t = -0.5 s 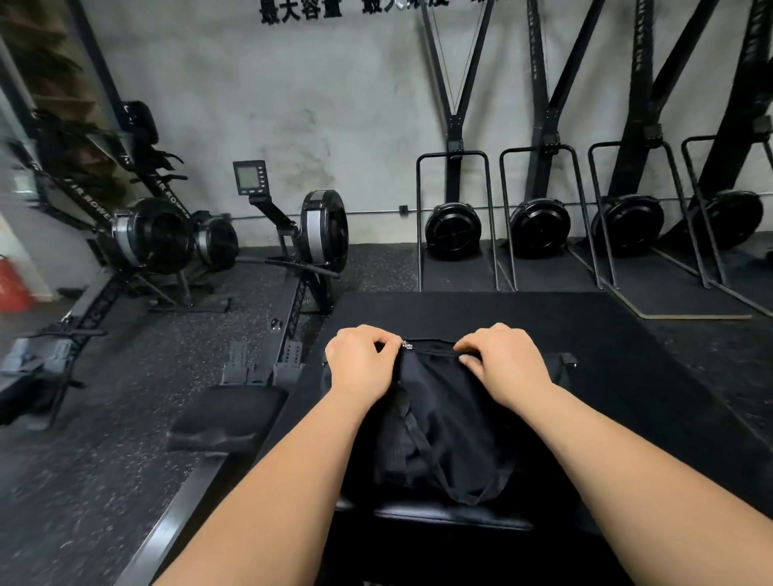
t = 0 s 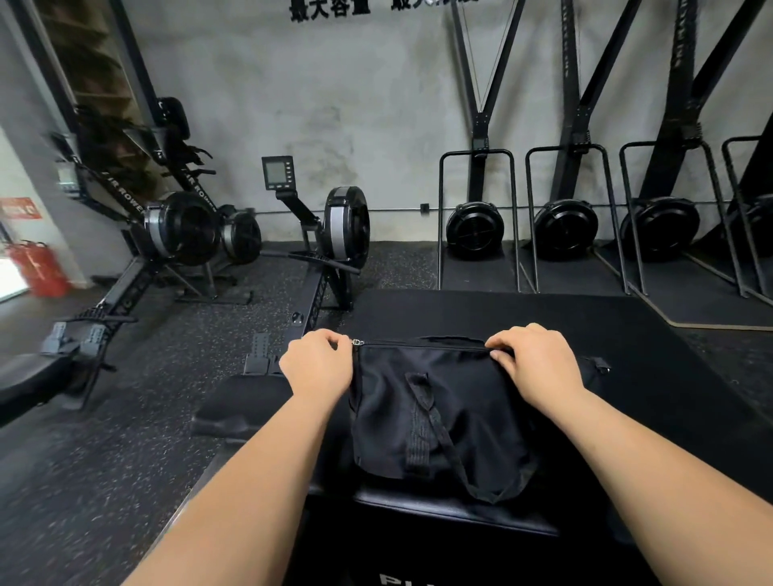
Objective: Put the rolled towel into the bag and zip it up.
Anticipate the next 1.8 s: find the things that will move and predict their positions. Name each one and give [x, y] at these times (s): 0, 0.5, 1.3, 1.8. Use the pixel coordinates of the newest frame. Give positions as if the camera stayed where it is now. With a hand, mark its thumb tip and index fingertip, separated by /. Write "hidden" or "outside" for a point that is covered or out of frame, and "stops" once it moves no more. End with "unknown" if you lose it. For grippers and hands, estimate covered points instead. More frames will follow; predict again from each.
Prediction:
black duffel bag: [441, 417] [465, 422] [530, 350] [532, 344]
left hand: [339, 336]/[343, 345] [398, 357]/[398, 339] [461, 275]/[460, 277] [506, 276]/[495, 283]
right hand: [497, 354]/[492, 349] [523, 363]/[519, 351] [601, 288]/[605, 293] [581, 284]/[588, 294]

